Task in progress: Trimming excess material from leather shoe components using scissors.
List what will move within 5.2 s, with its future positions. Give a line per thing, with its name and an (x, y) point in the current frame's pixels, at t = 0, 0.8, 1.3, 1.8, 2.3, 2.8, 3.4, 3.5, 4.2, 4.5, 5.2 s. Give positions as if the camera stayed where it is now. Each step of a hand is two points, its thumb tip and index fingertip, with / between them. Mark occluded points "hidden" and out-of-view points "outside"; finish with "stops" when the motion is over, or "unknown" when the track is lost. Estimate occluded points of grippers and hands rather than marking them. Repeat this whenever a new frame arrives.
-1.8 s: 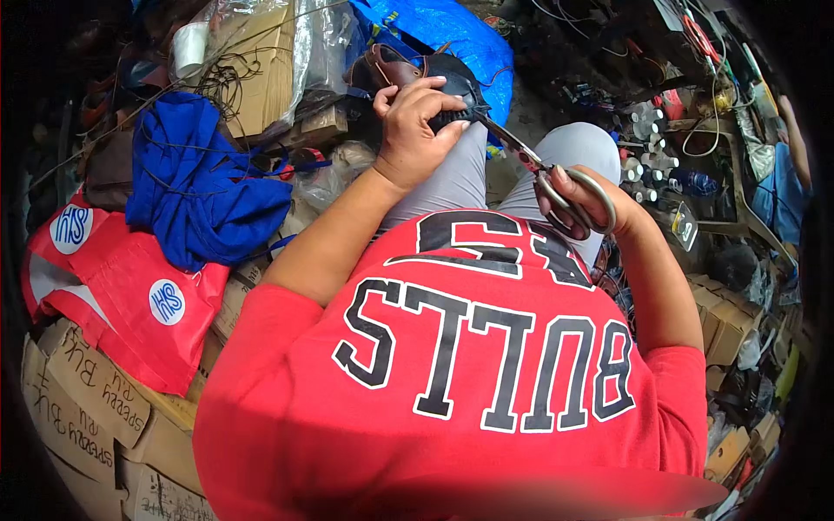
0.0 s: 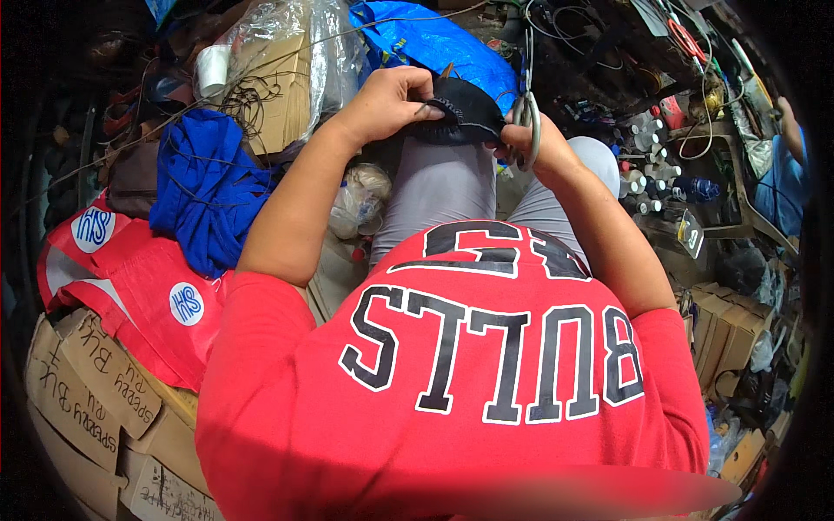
large metal scissors: (528, 99) (547, 154) (535, 178) (532, 172) (537, 178) (545, 160) (524, 96) (526, 96) (553, 101) (560, 92) (514, 94)
brown and black leather shoe upper: (450, 111) (449, 98) (441, 96) (441, 96) (444, 94) (447, 95) (460, 121) (459, 122) (452, 108) (455, 109) (456, 78)
dark blue oval leather piece: (469, 109) (463, 105) (473, 110) (473, 110) (472, 110) (475, 114) (476, 112) (474, 114) (491, 116) (491, 113) (477, 134)
left hand: (437, 116)/(423, 104) (468, 140)/(459, 121) (475, 140)/(468, 123) (476, 142)/(470, 125) (470, 145)/(468, 126) (461, 142)/(465, 131) (471, 106)/(477, 84) (476, 111)/(472, 94) (448, 133)/(448, 86) (456, 131)/(456, 104) (444, 138)/(427, 127)
right hand: (501, 133)/(497, 128) (550, 157)/(543, 184) (548, 175)/(547, 221) (534, 172)/(554, 217) (546, 178)/(555, 220) (555, 168)/(555, 206) (490, 116)/(495, 121) (492, 123)/(497, 123) (527, 129)/(532, 127) (533, 109)/(551, 110) (488, 128)/(502, 113)

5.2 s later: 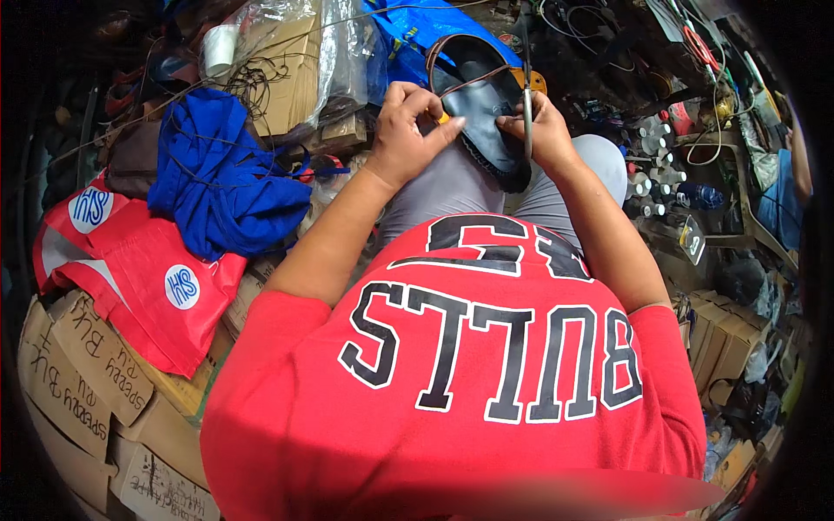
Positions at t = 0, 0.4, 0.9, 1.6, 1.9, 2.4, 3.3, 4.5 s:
large metal scissors: (526, 89) (556, 100) (550, 173) (545, 170) (540, 167) (537, 164) (545, 169) (531, 174)
brown and black leather shoe upper: (469, 68) (474, 69) (487, 64) (486, 59) (489, 57) (489, 59) (489, 61) (493, 54)
dark blue oval leather piece: (487, 125) (499, 126) (513, 119) stops
left hand: (455, 127)/(438, 115) (465, 109)/(466, 121) (478, 108)/(485, 120) (476, 112)/(484, 123) (471, 117)/(481, 126) (467, 118)/(479, 123) (467, 113)/(482, 120) (473, 122)/(482, 128)
right hand: (499, 121)/(513, 106) (530, 114)/(538, 120) (565, 161)/(557, 218) (553, 152)/(558, 213) (539, 156)/(561, 214) (530, 170)/(564, 213) (549, 159)/(560, 215) (522, 185)/(549, 221)

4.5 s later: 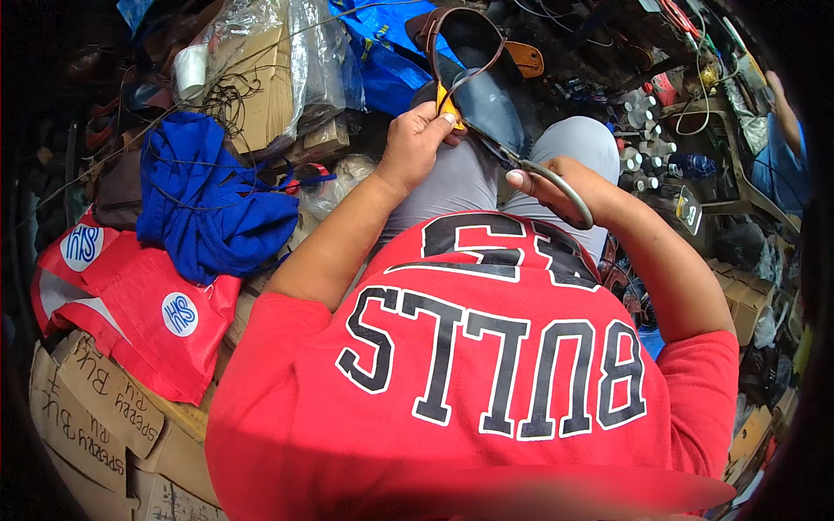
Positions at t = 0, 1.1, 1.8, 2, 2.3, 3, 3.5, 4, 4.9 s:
large metal scissors: (516, 162) (605, 92) (641, 105) (611, 109) (621, 118) (671, 4) outside outside outside
brown and black leather shoe upper: (463, 43) (476, 93) (519, 125) stops
dark blue oval leather piece: (489, 107) (541, 134) (572, 132) (540, 154) (515, 149) (467, 119) (477, 95) (471, 69) (449, 26)
left hand: (451, 115)/(461, 120) (476, 159)/(490, 154) (465, 176)/(430, 148) (523, 153)/(493, 96) (494, 135)/(492, 106) (446, 119)/(431, 114) (452, 99)/(444, 91) (457, 82)/(458, 59) (423, 36)/(426, 18)
right hand: (508, 174)/(541, 207) (561, 118)/(579, 113) (602, 132)/(609, 121) (574, 149)/(580, 134) (592, 143)/(601, 140) (669, 19)/(690, 31) outside/(674, 1) (599, 71)/(599, 60) (605, 97)/(604, 87)

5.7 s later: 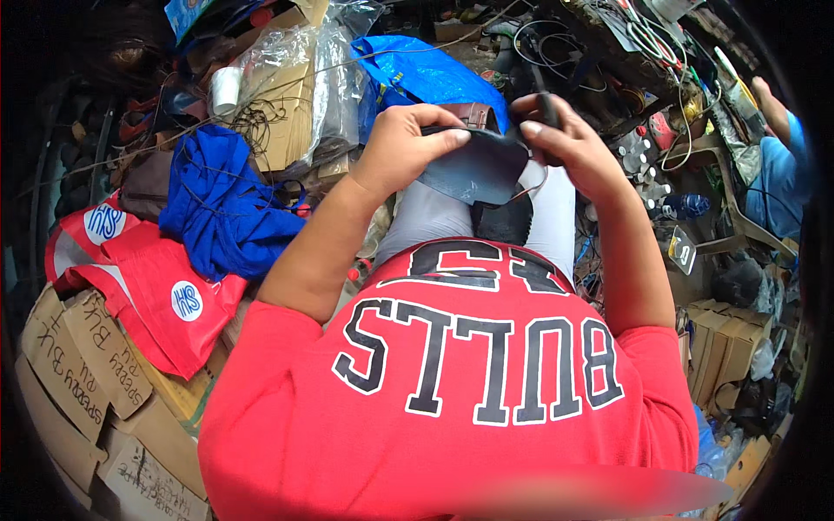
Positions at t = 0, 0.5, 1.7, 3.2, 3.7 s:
black-handled awl: (546, 107) (500, 162) stops
left hand: (460, 138)/(460, 131) (460, 133)/(464, 136) (461, 144)/(467, 149) (464, 134)/(476, 144) (467, 149)/(479, 149)
right hand: (529, 128)/(518, 111) (502, 169)/(500, 172) (500, 175)/(494, 177) (503, 171)/(496, 172) (506, 175)/(500, 184)

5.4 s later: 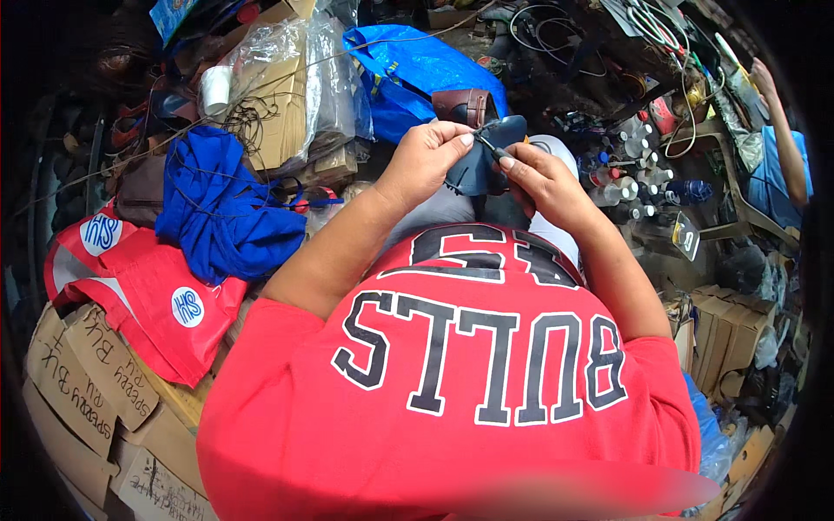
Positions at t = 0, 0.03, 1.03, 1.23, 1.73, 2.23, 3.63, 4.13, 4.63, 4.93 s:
black-handled awl: (499, 154) (499, 153) (548, 119) (547, 126) (555, 131) (560, 132) (498, 161) (501, 148) (489, 148) (490, 148)
left hand: (468, 136)/(481, 135) (469, 137)/(482, 136) (476, 147)/(479, 111) (480, 145)/(479, 118) (486, 132)/(488, 122) (454, 116)/(457, 112) (468, 143)/(479, 136) (454, 122)/(462, 112) (456, 123)/(471, 125) (462, 133)/(475, 129)
right hand: (504, 162)/(502, 176) (503, 162)/(503, 177) (521, 133)/(520, 134) (523, 140)/(520, 137) (527, 143)/(528, 140) (536, 142)/(533, 137) (503, 163)/(497, 166) (504, 151)/(495, 160) (493, 150)/(488, 159) (494, 151)/(490, 161)

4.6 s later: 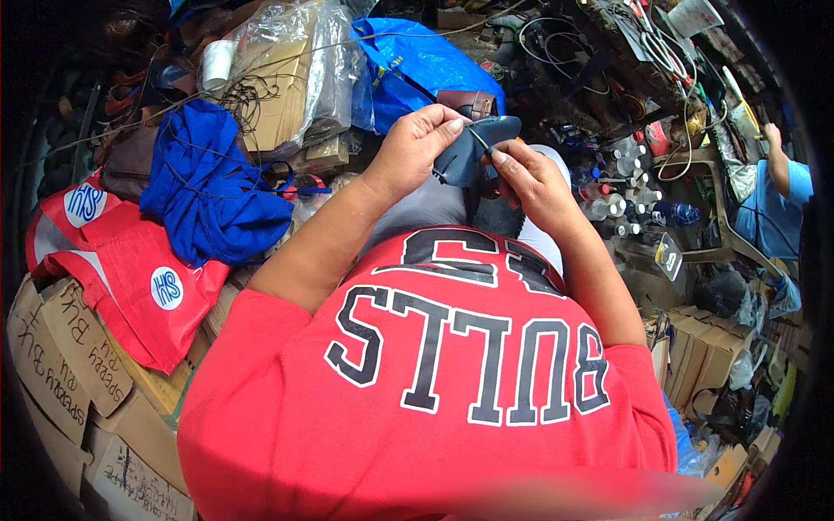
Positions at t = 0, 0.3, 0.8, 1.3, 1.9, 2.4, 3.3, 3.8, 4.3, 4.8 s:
dark blue oval leather piece: (473, 150) (474, 152) (474, 137) (476, 145) (491, 156) (496, 166) (515, 155) (484, 152) stops
black-handled awl: (490, 152) (491, 153) (499, 156) (489, 156) (533, 141) (557, 134) (575, 144) (572, 137) (496, 157) (499, 154)
left hand: (460, 124)/(475, 128) (465, 135)/(478, 133) (451, 125)/(466, 120) (459, 135)/(474, 132) (464, 135)/(480, 138) (468, 146)/(478, 122) (411, 87)/(411, 104) (458, 125)/(467, 122) (465, 125)/(478, 128) (470, 131)/(485, 131)
right hand: (495, 156)/(488, 163) (495, 156)/(489, 166) (505, 160)/(498, 170) (496, 159)/(494, 172) (534, 147)/(519, 145) (529, 144)/(537, 134) (557, 153)/(557, 144) (581, 140)/(559, 131) (502, 159)/(495, 163) (507, 151)/(495, 156)

